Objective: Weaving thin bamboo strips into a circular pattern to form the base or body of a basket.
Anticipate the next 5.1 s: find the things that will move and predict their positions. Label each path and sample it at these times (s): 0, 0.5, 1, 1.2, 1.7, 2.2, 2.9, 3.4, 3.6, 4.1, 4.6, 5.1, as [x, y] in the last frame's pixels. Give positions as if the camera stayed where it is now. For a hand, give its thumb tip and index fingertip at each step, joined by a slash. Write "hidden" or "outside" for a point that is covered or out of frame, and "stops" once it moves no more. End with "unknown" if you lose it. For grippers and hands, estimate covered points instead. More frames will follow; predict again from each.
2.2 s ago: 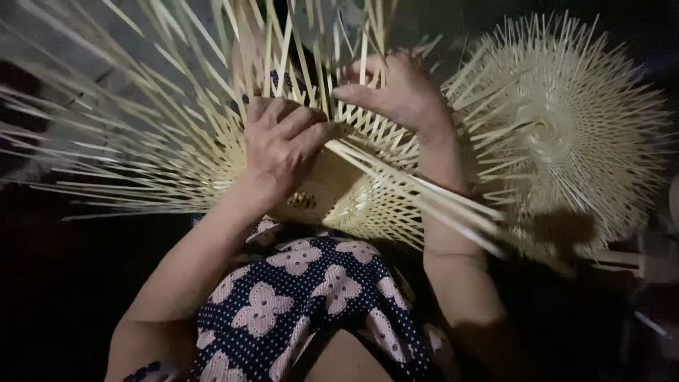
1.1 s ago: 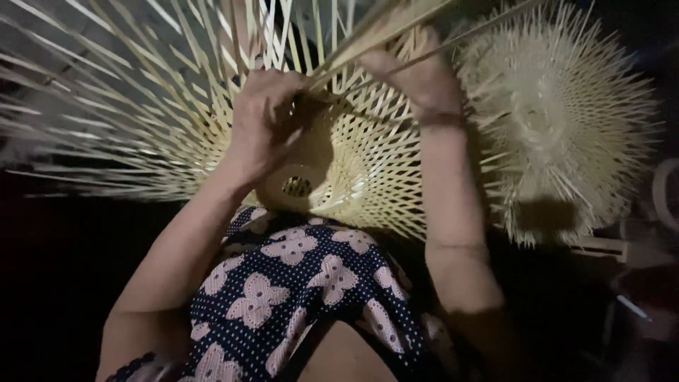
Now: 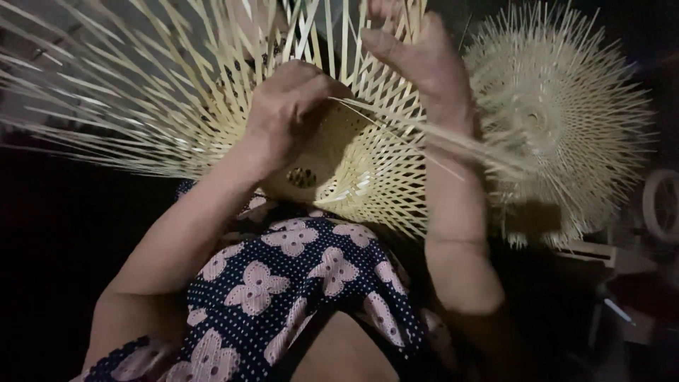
partly woven bamboo basket with long loose strips: [312, 149] [309, 150] [304, 151] [297, 143] [307, 149] [319, 149] [317, 150] [316, 153] [318, 150] [317, 158] [316, 147] [320, 145]
left hand: [336, 102]/[336, 92] [346, 101]/[344, 100] [351, 106]/[352, 102] [343, 101]/[348, 95] [342, 82]/[333, 70] [334, 95]/[340, 81] [319, 87]/[302, 78] [343, 104]/[335, 97] [342, 99]/[331, 91] [347, 121]/[345, 110] [339, 83]/[328, 78] [313, 53]/[296, 12]
right hand: [362, 38]/[371, 7] [370, 54]/[372, 30] [351, 51]/[361, 4] [359, 30]/outside [370, 60]/[380, 48] [376, 47]/[389, 31] [376, 49]/[393, 14] [379, 73]/[374, 59] [373, 48]/outside [361, 53]/[358, 44] [377, 57]/[386, 16] [378, 38]/[386, 27]

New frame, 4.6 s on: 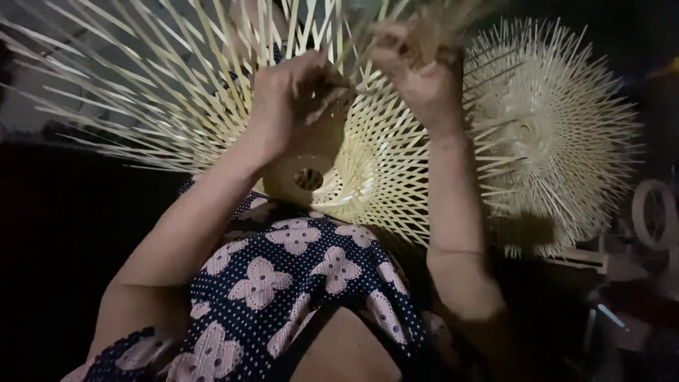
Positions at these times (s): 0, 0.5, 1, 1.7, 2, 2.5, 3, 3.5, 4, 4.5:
left hand: [341, 86]/[330, 81] [315, 56]/[297, 14] [336, 108]/[328, 68] [350, 111]/[340, 101] [335, 146]/[337, 135] [338, 89]/[333, 91] [345, 101]/[338, 94] [360, 99]/[349, 94] [340, 79]/[337, 81] [330, 113]/[348, 105]
right hand: [379, 60]/[388, 20] [381, 41]/[388, 31] [383, 51]/[397, 23] [368, 52]/outside [366, 58]/[361, 48] [377, 77]/[367, 67] [376, 24]/[383, 10] [348, 52]/outside [367, 29]/[387, 28] [355, 56]/[363, 30]

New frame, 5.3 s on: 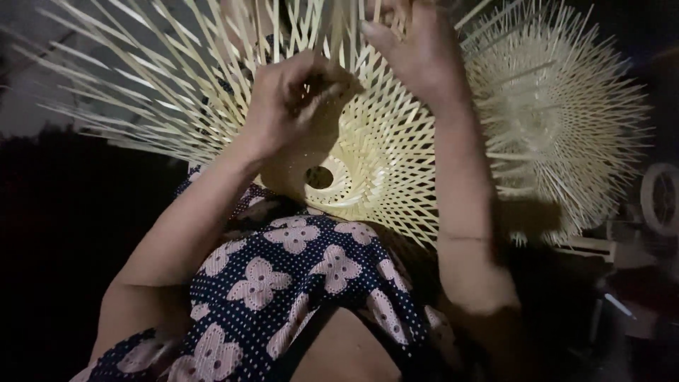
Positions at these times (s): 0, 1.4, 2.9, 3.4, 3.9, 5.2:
partly woven bamboo basket with long loose strips: [327, 147] [325, 145] [323, 149] [321, 140] [327, 141] [307, 131]
left hand: [340, 79]/[344, 76] [336, 71]/[323, 44] [348, 95]/[345, 91] [336, 66]/[319, 72] [344, 84]/[339, 74] [321, 67]/[310, 65]
right hand: [365, 28]/[380, 28] [354, 50]/[358, 43] [344, 64]/[364, 38] [356, 43]/[355, 30] unknown

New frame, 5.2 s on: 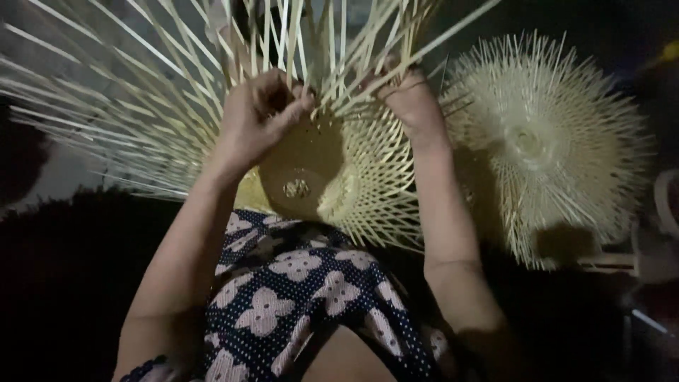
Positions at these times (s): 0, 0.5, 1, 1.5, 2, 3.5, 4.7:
left hand: [308, 99]/[299, 100] [305, 95]/[299, 97] [318, 108]/[305, 97] [312, 109]/[316, 110] [317, 104]/[312, 100] [322, 111]/[315, 105] [304, 103]/[308, 107]
right hand: [370, 80]/[366, 60] [371, 79]/[374, 63] [369, 77]/[370, 70] [336, 80]/[340, 51] [358, 76]/[366, 60] [352, 70]/[358, 31] [346, 62]/[346, 60]

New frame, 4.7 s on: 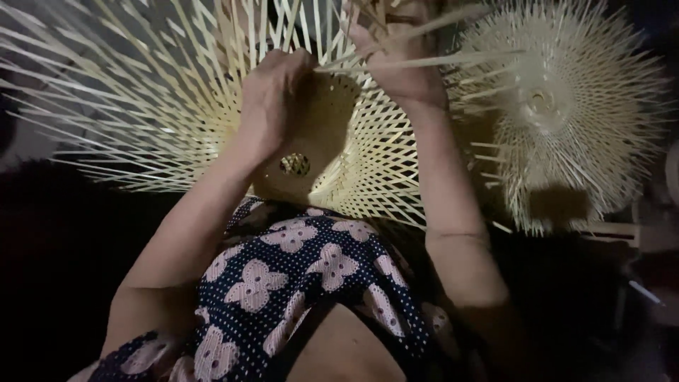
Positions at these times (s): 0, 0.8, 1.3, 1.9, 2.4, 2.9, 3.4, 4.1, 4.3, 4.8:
left hand: [299, 68]/[304, 73] [296, 61]/[281, 44] [313, 72]/[304, 65] [315, 73]/[302, 69] [319, 69]/[302, 67] [309, 66]/[304, 70] [305, 66]/[297, 71] [314, 91]/[321, 84] [289, 59]/[300, 63] [298, 40]/[271, 13]

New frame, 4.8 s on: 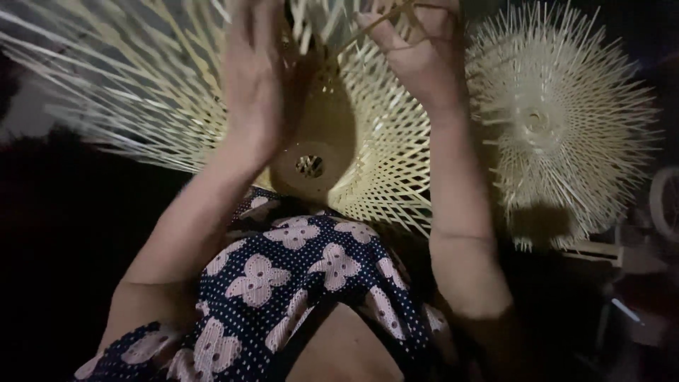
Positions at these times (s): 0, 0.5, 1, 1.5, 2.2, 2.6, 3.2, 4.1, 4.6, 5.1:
partly woven bamboo basket with long loose strips: [317, 136] [316, 138] [320, 140] [316, 137] [324, 137] [321, 136] [320, 135] [326, 132] [350, 37] [309, 126]
left hand: [321, 46]/[296, 17] [313, 66]/[304, 55] [334, 85]/[331, 86] [312, 59]/[317, 47] [315, 71]/[317, 68] [329, 76]/[324, 69] [349, 87]/[340, 83] [317, 58]/[310, 32] [297, 14]/[293, 16] [316, 41]/[300, 50]
right hand: [362, 15]/[367, 12] [363, 27]/[367, 10] [338, 32]/[342, 2] [361, 35]/[360, 24] [358, 14]/outside [360, 12]/outside [322, 20]/outside [368, 14]/[382, 10] [453, 49]/[454, 57] [413, 34]/[410, 44]

